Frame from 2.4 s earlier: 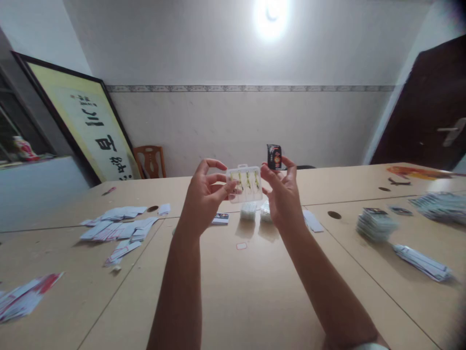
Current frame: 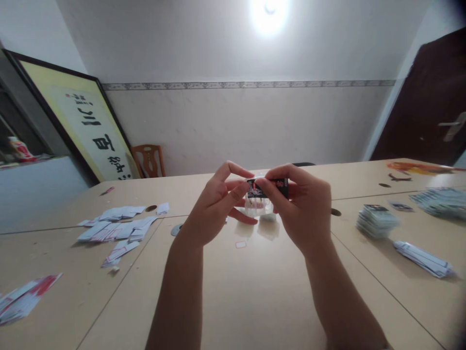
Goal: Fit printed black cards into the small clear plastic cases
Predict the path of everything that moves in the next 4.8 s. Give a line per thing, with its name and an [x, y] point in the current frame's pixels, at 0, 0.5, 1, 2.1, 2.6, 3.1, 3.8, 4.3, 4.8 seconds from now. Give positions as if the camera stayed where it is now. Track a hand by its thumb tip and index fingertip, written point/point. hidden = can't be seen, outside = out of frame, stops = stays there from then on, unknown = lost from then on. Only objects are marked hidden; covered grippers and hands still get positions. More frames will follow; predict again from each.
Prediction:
clear plastic case with small yellow items: [259, 197] [259, 197] [259, 197] [257, 198] [254, 194] [251, 190] [258, 195] stops
left hand: [255, 183]/[253, 181] [254, 184]/[252, 182] [252, 183]/[251, 182] [250, 179]/[245, 183] [248, 177]/[243, 179] [245, 175]/[239, 178] [255, 185]/[251, 183] stops

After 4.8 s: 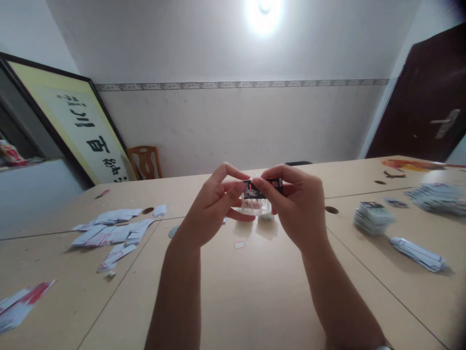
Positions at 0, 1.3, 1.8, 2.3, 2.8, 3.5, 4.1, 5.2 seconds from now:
printed black label card: [263, 189] [263, 188] [262, 187] [258, 187] [256, 188] [257, 188] [256, 187] [253, 183]
left hand: [249, 184]/[247, 184] [251, 183]/[246, 185] [250, 181]/[250, 181] [248, 180]/[241, 185] [249, 180]/[240, 185] [249, 181]/[241, 186] [248, 180]/[241, 186] [243, 178]/[237, 181]

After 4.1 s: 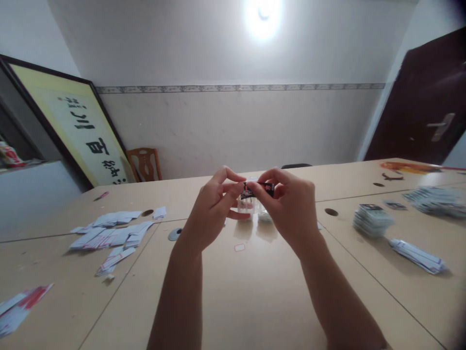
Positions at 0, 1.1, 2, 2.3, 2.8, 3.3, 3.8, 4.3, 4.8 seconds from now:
clear plastic case with small yellow items: [251, 198] [257, 194] [259, 196] [262, 196] [263, 196] [267, 196] [269, 196] [261, 190] [257, 184]
printed black label card: [257, 190] [258, 185] [258, 187] [262, 186] [263, 187] [267, 187] [269, 187] [260, 179] [254, 174]
left hand: [250, 183]/[242, 188] [245, 181]/[239, 184] [248, 182]/[241, 185] [250, 182]/[240, 186] [249, 184]/[242, 186] [257, 183]/[247, 185] [253, 184]/[243, 185] [251, 194]/[238, 181] [245, 191]/[237, 175]
right hand: [250, 184]/[259, 192] [265, 178]/[271, 191] [270, 179]/[278, 194] [272, 180]/[279, 195] [271, 180]/[280, 198] [262, 183]/[279, 196] [272, 176]/[276, 189] [269, 190]/[265, 184] [262, 186]/[260, 175]

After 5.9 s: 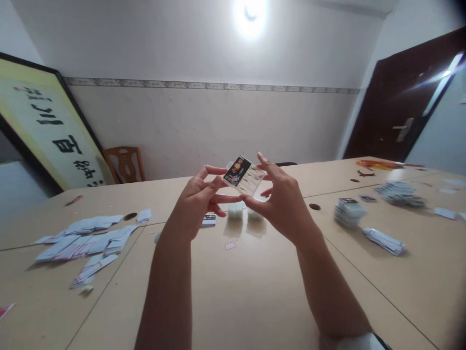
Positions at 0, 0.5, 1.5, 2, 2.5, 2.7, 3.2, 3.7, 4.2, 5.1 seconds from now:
clear plastic case with small yellow items: [244, 178] hidden hidden [350, 203] stops
printed black label card: [237, 171] hidden hidden [348, 199] stops
printed black label card: [208, 218] [208, 218] [208, 218] [208, 218] [208, 218] [202, 219] [209, 211] [231, 188] [230, 195] [198, 185]
white label backing paper: [208, 221] [208, 221] [208, 221] [208, 221] [208, 221] [201, 222] [209, 213] [231, 189] [230, 196] [202, 191]
left hand: [228, 175]/[225, 175] [215, 175]/[210, 169] [204, 174]/[198, 170] [192, 170]/[185, 191] [169, 164]/[164, 193] [178, 166]/[173, 190] [184, 169]/[174, 189] [184, 170]/[176, 191] [187, 170]/[178, 190] [209, 189]/[209, 181]

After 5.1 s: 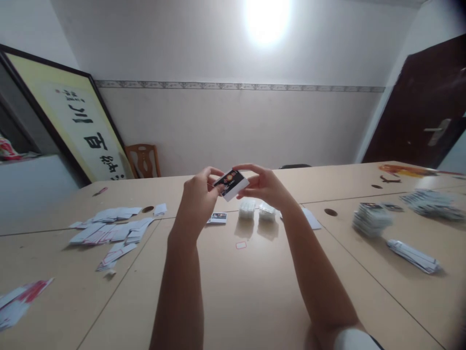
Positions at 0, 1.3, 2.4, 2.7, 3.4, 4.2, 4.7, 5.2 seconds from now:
printed black label card: [228, 181] [264, 178] [268, 179] [267, 184] [266, 184] [254, 177] [241, 179] [233, 174]
white label backing paper: [233, 187] [262, 186] [265, 187] hidden hidden [255, 184] [254, 182] [257, 181]
left hand: [225, 186]/[225, 179] [260, 188]/[267, 182] [258, 189]/[265, 177] [253, 189]/[265, 178] [254, 189]/[263, 178] [240, 187]/[248, 172] [224, 184]/[230, 171] [213, 180]/[216, 167]
right hand: [239, 193]/[232, 171] [261, 191]/[265, 192] [255, 193]/[261, 193] [256, 195]/[261, 193] [255, 195]/[258, 193] [255, 193]/[262, 192] [262, 189]/[268, 188] [267, 187]/[271, 188]

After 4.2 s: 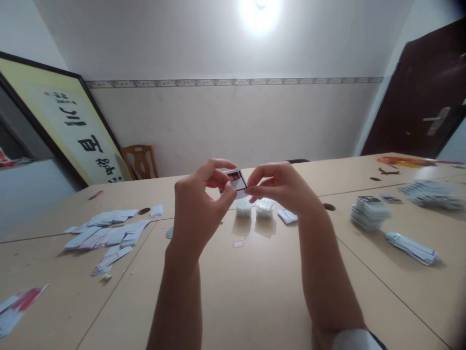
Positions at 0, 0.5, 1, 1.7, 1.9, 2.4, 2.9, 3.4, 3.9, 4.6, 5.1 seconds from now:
printed black label card: [234, 178] [224, 179] [215, 174] [213, 173] [201, 173] [218, 180] [220, 180] [230, 181] [246, 168] [248, 183] [244, 188]
white label backing paper: [238, 185] [238, 182] [244, 180] [247, 180] [252, 179] [302, 204] [288, 213] [284, 217] stops
left hand: [228, 187]/[236, 171] [212, 185]/[216, 171] [200, 181]/[201, 167] [196, 179]/[194, 167] [190, 176]/[189, 167] [208, 184]/[210, 181] [209, 183]/[219, 182] [223, 181]/[227, 178] [236, 185]/[245, 178] [224, 179]/[226, 175] [222, 179]/[224, 175]
right hand: [243, 193]/[251, 192] [252, 189]/[258, 187] [257, 186]/[262, 187] [261, 187]/[266, 187] [267, 185]/[271, 186] [301, 195]/[303, 193] [286, 202]/[290, 205] [257, 172]/[256, 183] [246, 160]/[243, 165] [250, 188]/[244, 187] [244, 210]/[238, 190]

